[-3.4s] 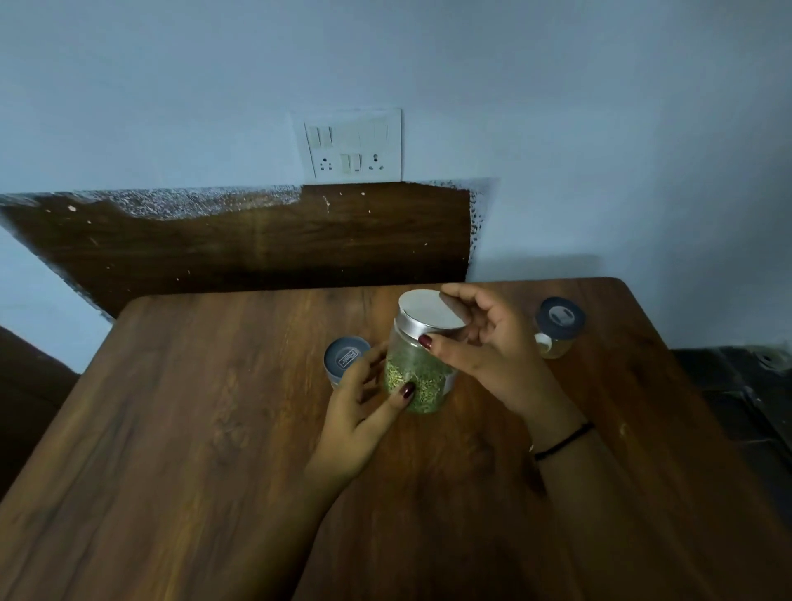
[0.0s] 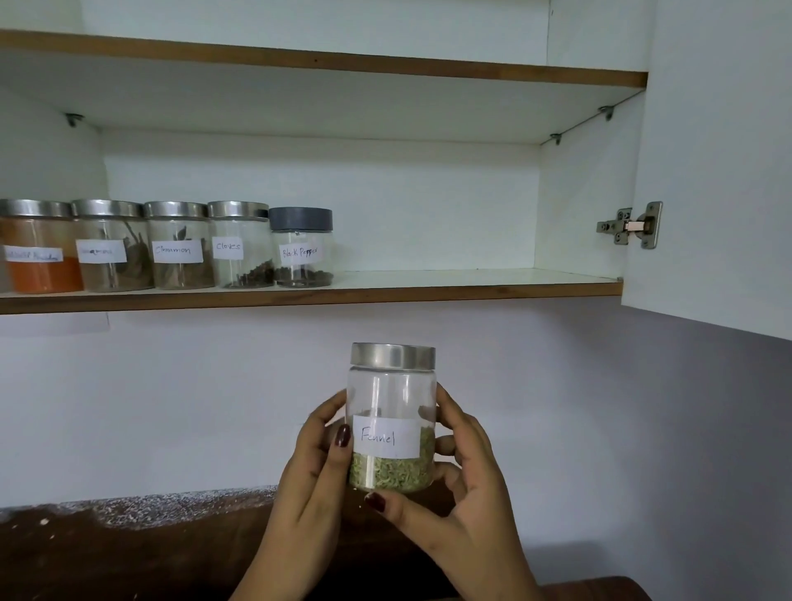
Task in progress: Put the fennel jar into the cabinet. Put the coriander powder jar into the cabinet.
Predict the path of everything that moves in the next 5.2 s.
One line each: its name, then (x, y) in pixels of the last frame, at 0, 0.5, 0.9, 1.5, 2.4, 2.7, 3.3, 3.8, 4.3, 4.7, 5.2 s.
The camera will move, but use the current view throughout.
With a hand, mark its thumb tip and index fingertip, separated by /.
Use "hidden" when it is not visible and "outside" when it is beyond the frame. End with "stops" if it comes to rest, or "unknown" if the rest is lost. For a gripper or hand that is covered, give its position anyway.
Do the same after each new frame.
fennel jar with silver lid: (391, 418) (402, 370) (388, 305) (379, 246) (366, 245) (362, 246) (360, 245) (360, 246) (360, 246) (360, 246) hidden
right hand: (368, 504)/(426, 385) (380, 453)/(438, 349) (383, 365)/(428, 281) (375, 289)/(408, 225) (371, 275)/(387, 245) (367, 273)/(384, 271) (365, 272)/(389, 270) (381, 289)/(387, 280) (361, 325)/(352, 316) (370, 430)/(363, 438) (359, 520)/(354, 531)

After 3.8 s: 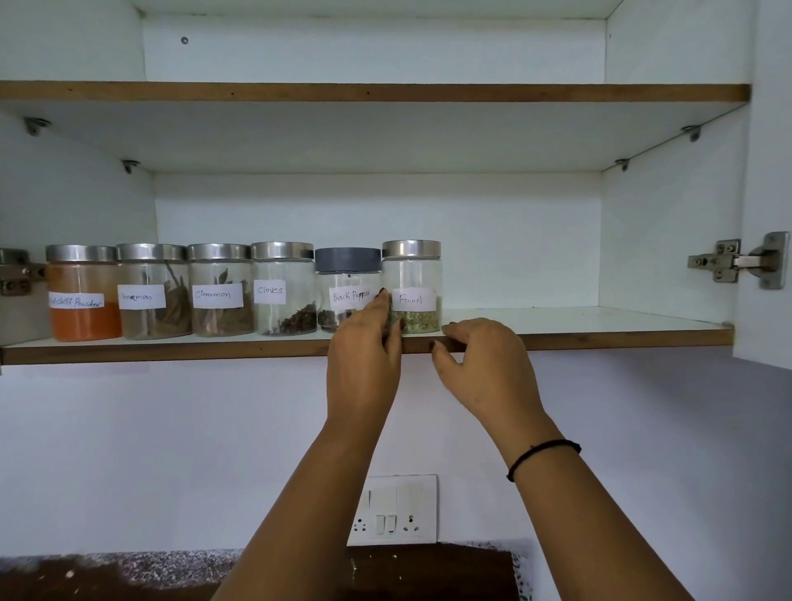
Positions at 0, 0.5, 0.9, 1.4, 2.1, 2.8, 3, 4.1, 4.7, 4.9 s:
left hand: (396, 320)/(385, 287) (399, 387)/(411, 375) (383, 535)/(408, 525) outside outside outside outside outside outside outside
right hand: (438, 337)/(443, 326) (423, 388)/(410, 375) (436, 527)/(427, 535) outside outside outside outside outside outside outside

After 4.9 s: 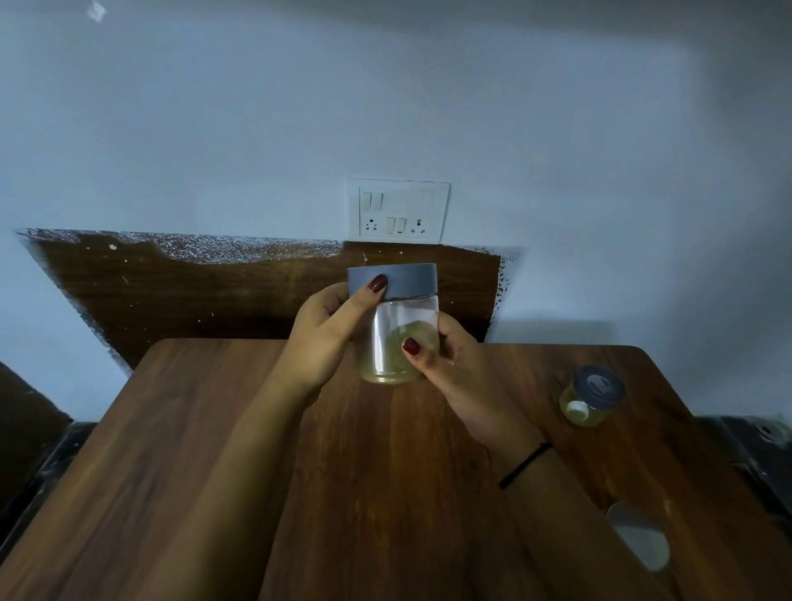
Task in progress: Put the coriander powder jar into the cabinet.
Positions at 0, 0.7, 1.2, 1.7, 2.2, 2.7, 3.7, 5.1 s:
coriander powder jar with grey lid: (396, 323) (400, 317) (398, 312) (397, 290) (418, 236) (432, 191) (449, 123) outside
left hand: (380, 283)/(386, 302) (373, 283)/(390, 296) (418, 308)/(385, 280) (401, 274)/(391, 267) (406, 205)/(419, 222) (450, 174)/(418, 162) (460, 90)/(434, 84) outside
right hand: (399, 339)/(400, 315) (393, 340)/(413, 310) (382, 350)/(415, 294) (421, 307)/(419, 287) (428, 266)/(433, 245) (427, 241)/(457, 188) (457, 215)/(481, 148) (560, 32)/outside

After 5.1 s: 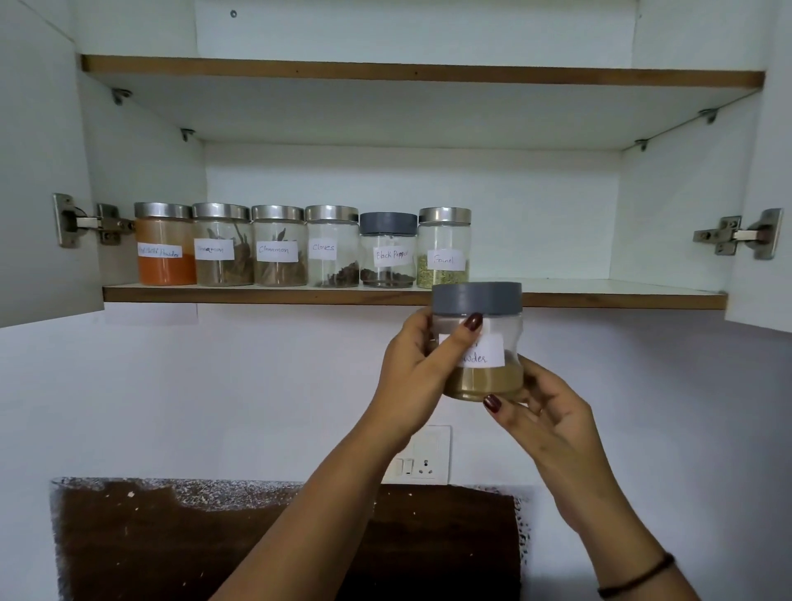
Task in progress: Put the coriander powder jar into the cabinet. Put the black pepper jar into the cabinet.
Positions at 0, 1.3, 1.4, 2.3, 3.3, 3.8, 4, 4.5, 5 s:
coriander powder jar with grey lid: (476, 342) (524, 233) (520, 238) (510, 254) (497, 252) (497, 253) (497, 253) (497, 253) hidden
left hand: (476, 323)/(465, 305) (529, 263)/(514, 243) (529, 266)/(512, 248) (494, 279)/(485, 255) (484, 283)/(478, 252) (486, 283)/(482, 257) (496, 286)/(497, 262) (577, 441)/(592, 444) outside
right hand: (481, 404)/(500, 353) (537, 268)/(533, 246) (533, 270)/(531, 243) (520, 274)/(521, 261) (515, 265)/(542, 266) (552, 277)/(540, 289) (556, 316)/(545, 328) (627, 484)/(610, 499) outside

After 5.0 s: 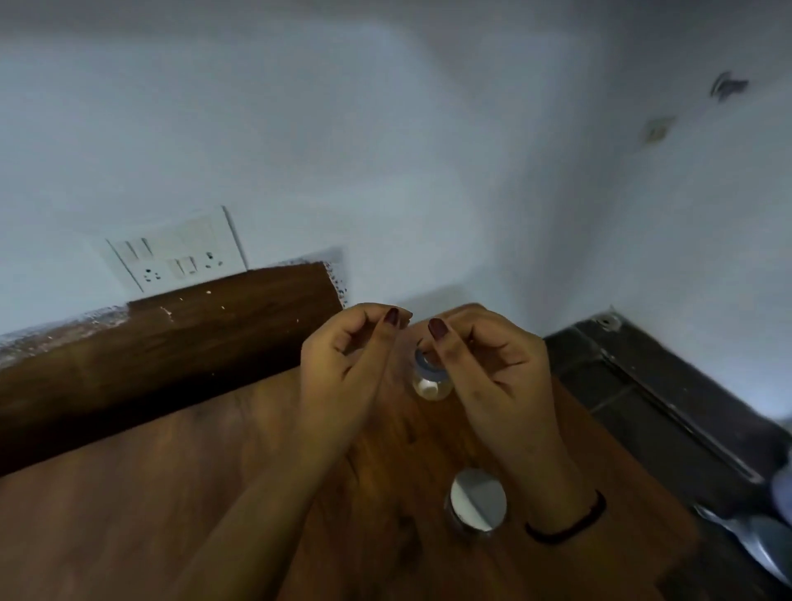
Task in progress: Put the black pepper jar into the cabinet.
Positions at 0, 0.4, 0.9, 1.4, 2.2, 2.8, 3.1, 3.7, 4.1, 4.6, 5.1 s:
black pepper jar with silver lid: (475, 503) (475, 503) (475, 503) (476, 504) (388, 423) (334, 392) (315, 373) (231, 294) (177, 289) (120, 283) (126, 268)
left hand: (388, 316)/(403, 312) (439, 393)/(458, 394) (478, 516)/(465, 465) (485, 538)/(464, 481) (384, 409)/(366, 379) (314, 358)/(324, 350) (289, 336)/(309, 328) (214, 304)/(205, 268) (183, 282)/(165, 256) (65, 253)/(160, 268) (61, 279)/(108, 244)
right hand: (441, 322)/(428, 342) (495, 401)/(482, 415) (492, 476)/(488, 467) (496, 504)/(490, 463) (406, 455)/(405, 406) (336, 444)/(347, 391) (308, 431)/(328, 369) (216, 354)/(276, 263) (158, 367)/(233, 253) (107, 322)/(178, 267) (103, 326)/(197, 254)

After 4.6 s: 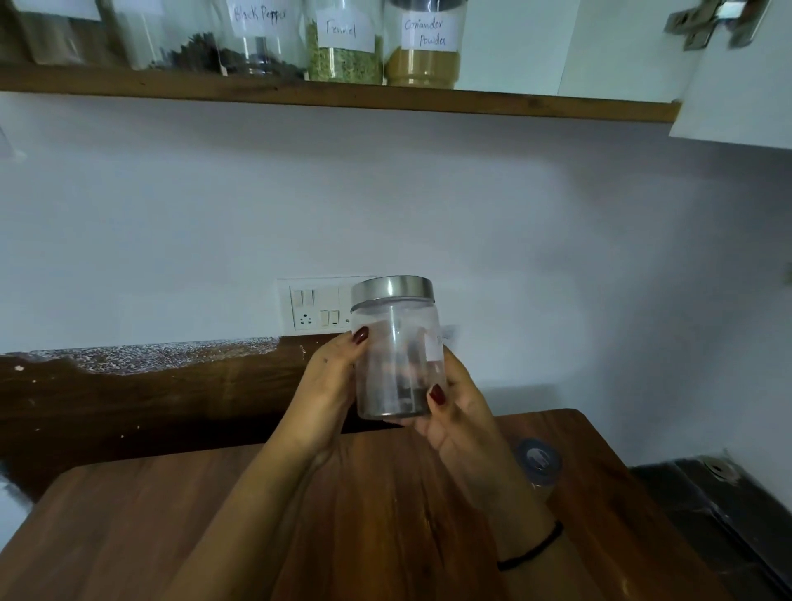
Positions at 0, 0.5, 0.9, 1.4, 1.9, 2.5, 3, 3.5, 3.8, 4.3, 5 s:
black pepper jar with silver lid: (398, 348) (405, 339) (415, 332) (441, 290) (498, 167) (534, 14) (531, 14) (518, 21) (514, 21) (507, 25) (512, 18)
left hand: (378, 324)/(399, 337) (360, 337)/(373, 314) (406, 356)/(376, 296) (424, 326)/(401, 248) (485, 205)/(448, 150) (513, 63)/outside (498, 87)/(495, 16) (487, 106)/(466, 51) (478, 113)/(465, 62) (476, 112)/(463, 66) (503, 79)/(485, 66)
right hand: (414, 380)/(409, 339) (413, 382)/(426, 332) (406, 398)/(447, 326) (440, 347)/(478, 282) (493, 230)/(541, 157) (523, 84)/outside (525, 70)/outside (518, 62)/outside (512, 63)/outside (509, 57)/(547, 12) (524, 92)/(525, 81)

